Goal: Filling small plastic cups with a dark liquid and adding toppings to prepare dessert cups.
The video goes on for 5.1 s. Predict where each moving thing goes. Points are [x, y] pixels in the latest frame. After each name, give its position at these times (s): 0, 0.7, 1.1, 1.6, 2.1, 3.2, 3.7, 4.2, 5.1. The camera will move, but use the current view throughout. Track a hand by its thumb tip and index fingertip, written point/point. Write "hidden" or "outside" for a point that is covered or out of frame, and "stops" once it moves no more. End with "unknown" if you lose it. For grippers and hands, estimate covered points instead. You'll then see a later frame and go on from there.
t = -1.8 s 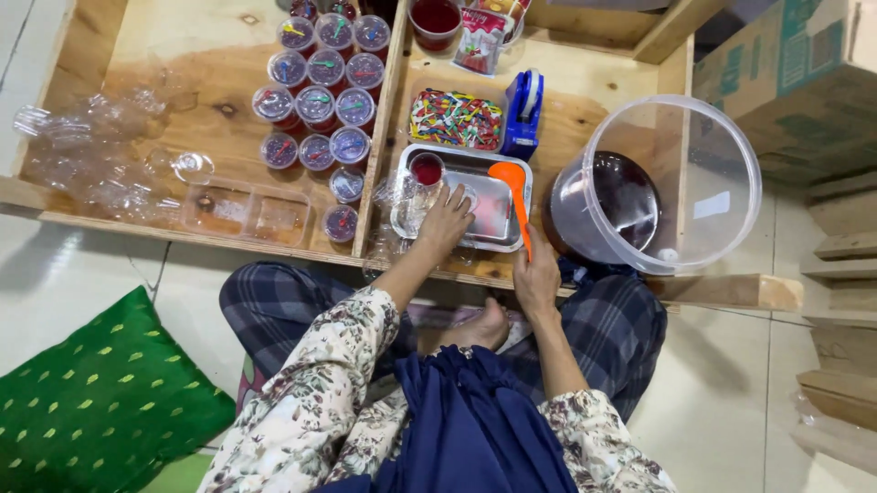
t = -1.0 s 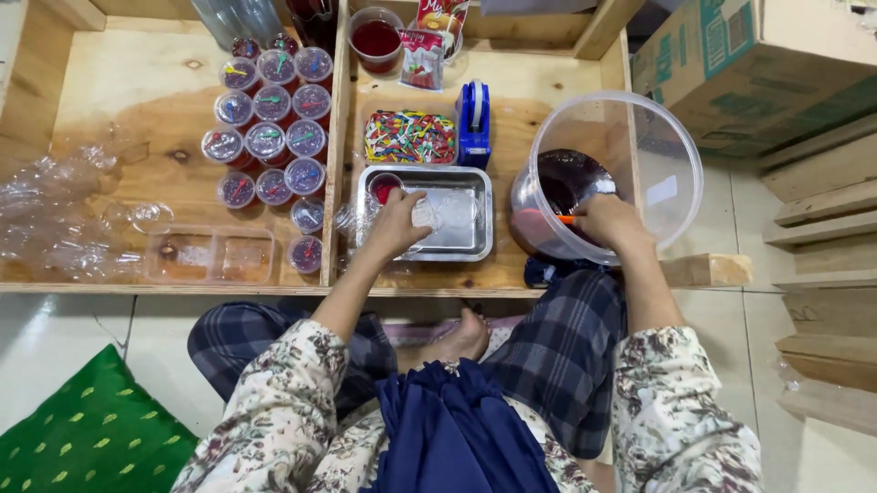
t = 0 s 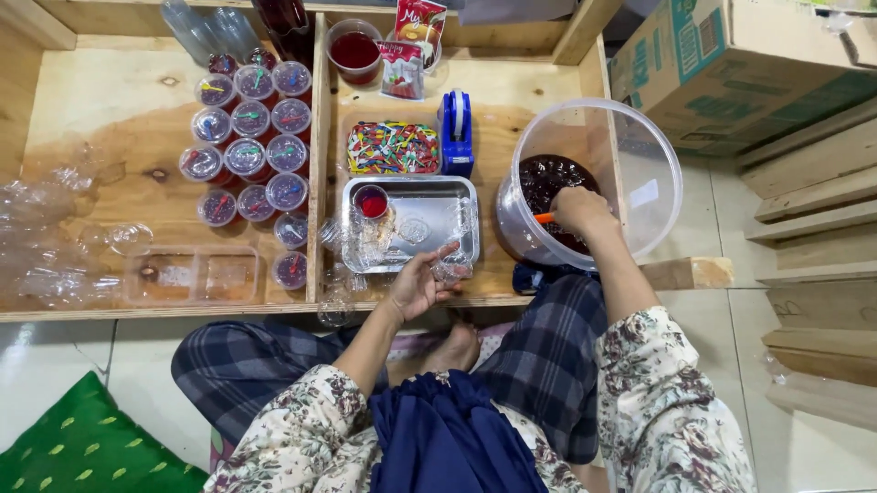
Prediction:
orange plastic ladle: [545, 218] [547, 230] [567, 191] [539, 213] [556, 205] [538, 212] [563, 202] [540, 209] [564, 189]
left hand: [432, 250]/[457, 242] [438, 242]/[445, 236] [437, 244]/[441, 236] [432, 243]/[443, 243] stops
right hand: [554, 216]/[556, 215] [553, 226]/[554, 225] [589, 194]/[586, 197] [546, 210]/[546, 210] [577, 211]/[575, 215] [548, 214]/[546, 211] [580, 205]/[579, 207] [550, 205]/[552, 205] [580, 188]/[580, 182]

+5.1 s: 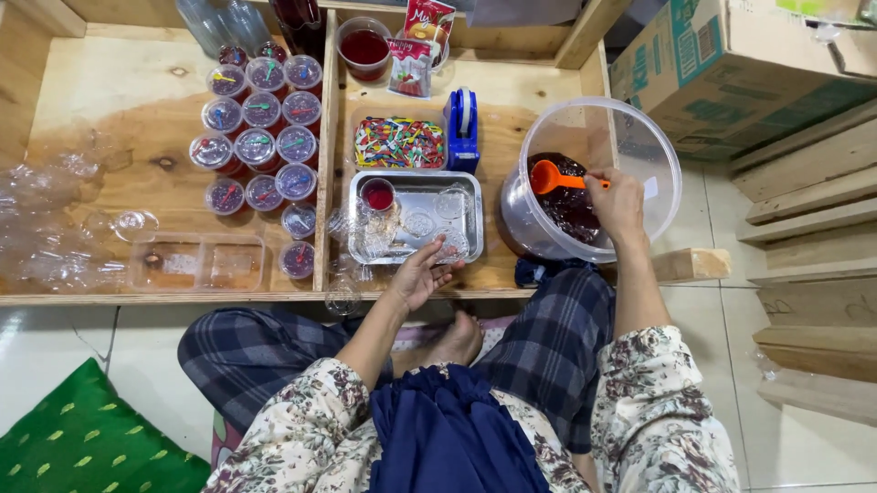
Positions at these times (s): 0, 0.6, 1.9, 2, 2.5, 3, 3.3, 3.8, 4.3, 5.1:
orange plastic ladle: [570, 181] [595, 187] [516, 195] [516, 196] [616, 181] [563, 207] [586, 210] [632, 200] [547, 205] [541, 204]
small clear lidded cup: [448, 252] [456, 243] [462, 195] [462, 196] [461, 196] [462, 208] [463, 210] [472, 208] stops
left hand: [439, 243]/[444, 235] [445, 241]/[448, 230] [451, 189]/[450, 177] [450, 190]/[450, 179] [452, 201]/[456, 183] [452, 205]/[449, 193] [454, 207]/[452, 195] [461, 210]/[465, 191] [460, 199]/[462, 186] [457, 199]/[457, 190]
right hand: [586, 181]/[586, 175] [650, 176]/[636, 184] [567, 216]/[564, 210] [567, 222]/[564, 214] [700, 202]/[680, 206] [584, 199]/[579, 204] [645, 199]/[628, 206] [730, 198]/[699, 209] [620, 209]/[605, 215] [625, 221]/[606, 221]

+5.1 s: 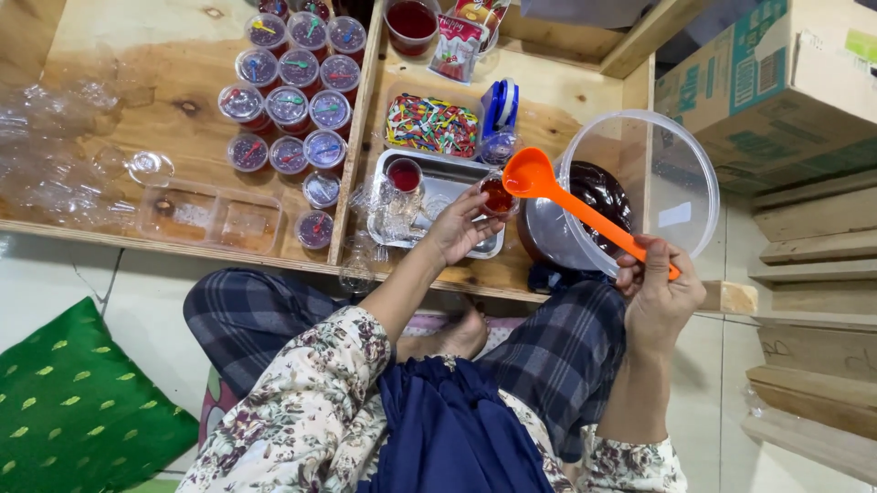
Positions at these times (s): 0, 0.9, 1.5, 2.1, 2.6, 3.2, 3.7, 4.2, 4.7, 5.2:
orange plastic ladle: [581, 211] [603, 227] [565, 201] [483, 210] [475, 186] stops
small clear lidded cup: [496, 197] [485, 203] [457, 201] [447, 206] [458, 215] [457, 220] [456, 227] [457, 225] [459, 216] [458, 209]
left hand: [487, 191]/[487, 182] [476, 199]/[475, 188] [446, 199]/[447, 185] [435, 204]/[435, 192] [446, 211]/[448, 194] [430, 198]/[450, 201] [448, 216]/[447, 202] [450, 214]/[447, 199] [456, 212]/[451, 192] [452, 204]/[447, 184]
right hand: [665, 240]/[643, 238] [641, 268]/[637, 260] [594, 254]/[588, 242] [474, 270]/[479, 250] [495, 207]/[504, 185] [474, 224]/[468, 215] [478, 237]/[468, 226] [459, 224]/[465, 208] [456, 212]/[464, 197] [455, 200]/[462, 188]

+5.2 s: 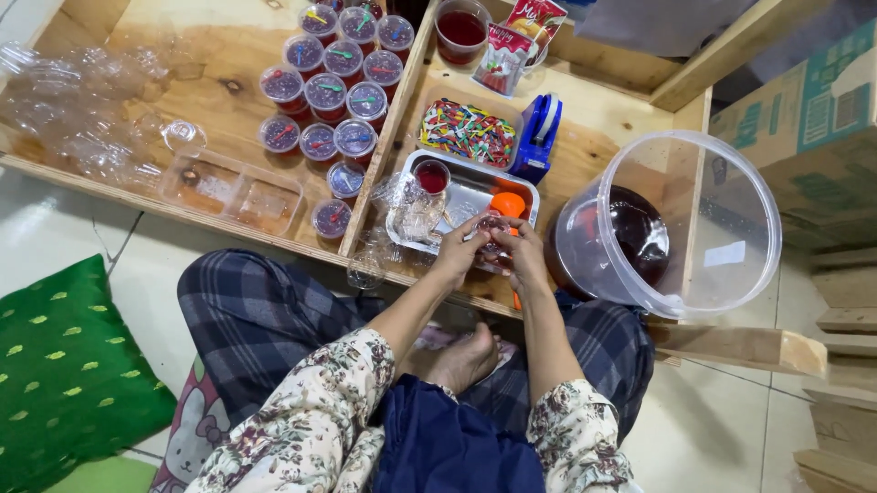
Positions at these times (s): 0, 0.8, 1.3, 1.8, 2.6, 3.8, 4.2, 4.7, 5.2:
small clear lidded cup: [493, 238] [494, 232] [494, 230] [494, 234] [486, 229] [425, 154] [423, 156] [428, 163] [431, 166]
tiny red plastic spoon: hidden hidden hidden hidden hidden hidden [472, 151] [462, 133] [438, 155]
left hand: [488, 233]/[485, 211] [488, 231]/[485, 212] [489, 225]/[486, 205] [487, 231]/[482, 212] [487, 227]/[477, 208] [419, 152]/[411, 135] [420, 156]/[411, 139] [423, 162]/[416, 142] [426, 168]/[419, 147]
right hand: [492, 229]/[501, 218] [501, 216]/[507, 215] [494, 220]/[499, 213] [497, 224]/[501, 216] [504, 219]/[504, 218] [467, 172]/[451, 163] [474, 157]/[472, 146] [468, 140]/[469, 128] [447, 160]/[447, 151]

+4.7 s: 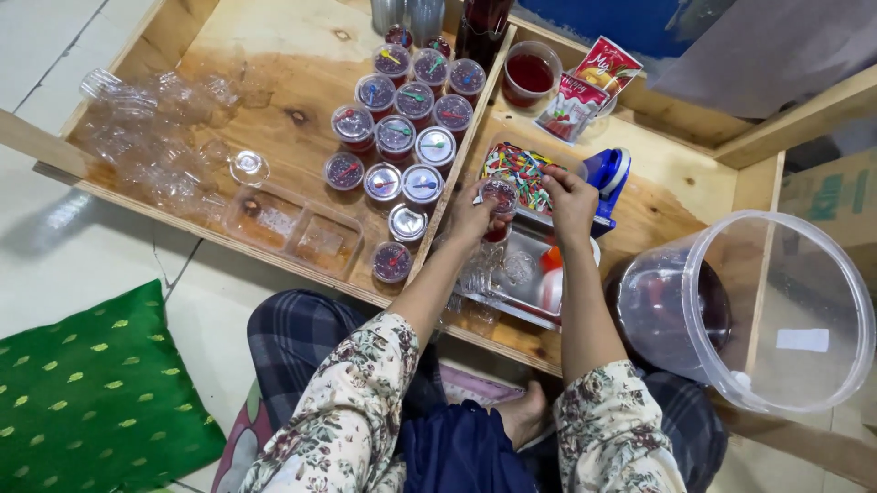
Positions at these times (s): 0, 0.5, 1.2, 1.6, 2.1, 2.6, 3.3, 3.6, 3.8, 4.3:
small clear lidded cup: [497, 199] [500, 202] [498, 204] [494, 203] [441, 187] [380, 178] [383, 169] stops
tiny red plastic spoon: [540, 174] [513, 194] [500, 196] [492, 199] [440, 186] [380, 175] [383, 167] [383, 167] [383, 167] [389, 170]
left hand: [491, 197]/[484, 176] [493, 204]/[487, 181] [490, 198]/[482, 182] [491, 201]/[479, 182] [434, 191]/[417, 176] [376, 180]/[360, 166] [387, 172]/[372, 157] [383, 171]/[370, 156] [380, 172]/[364, 155] [432, 206]/[432, 187]
right hand: [543, 181]/[545, 169] [519, 199]/[520, 189] [515, 189]/[516, 178] [534, 173]/[547, 150] [468, 199]/[459, 184] [390, 218]/[382, 191] [385, 209]/[384, 183] [384, 211]/[382, 182] [393, 208]/[388, 180] [497, 220]/[492, 206]

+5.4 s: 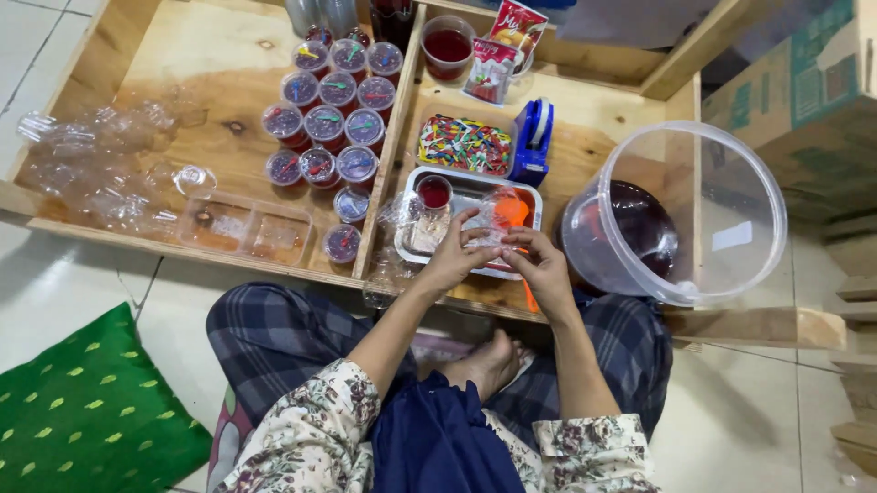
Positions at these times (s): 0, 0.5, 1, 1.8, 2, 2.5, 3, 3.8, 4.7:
orange plastic ladle: [519, 246] [518, 240] [555, 210] [607, 236] [619, 205] [622, 259] hidden hidden [612, 232]
small clear lidded cup: [481, 233] [489, 228] [471, 217] [502, 240] [499, 242] [502, 246] [505, 248] [497, 242] [512, 248]
left hand: [498, 252]/[473, 210] [516, 245]/[487, 210] [500, 227]/[467, 198] [526, 260]/[496, 220] [519, 262]/[489, 222] [529, 264]/[502, 224] [529, 268]/[502, 226] [520, 265]/[490, 221] [533, 277]/[507, 231]
right hand: [504, 255]/[505, 241] [513, 279]/[526, 247] [565, 262]/[570, 238] [617, 233]/[616, 229] [639, 207]/[639, 205] [637, 244]/[634, 245] [660, 225]/[655, 229] [647, 219]/[642, 224] [633, 224]/[627, 225]

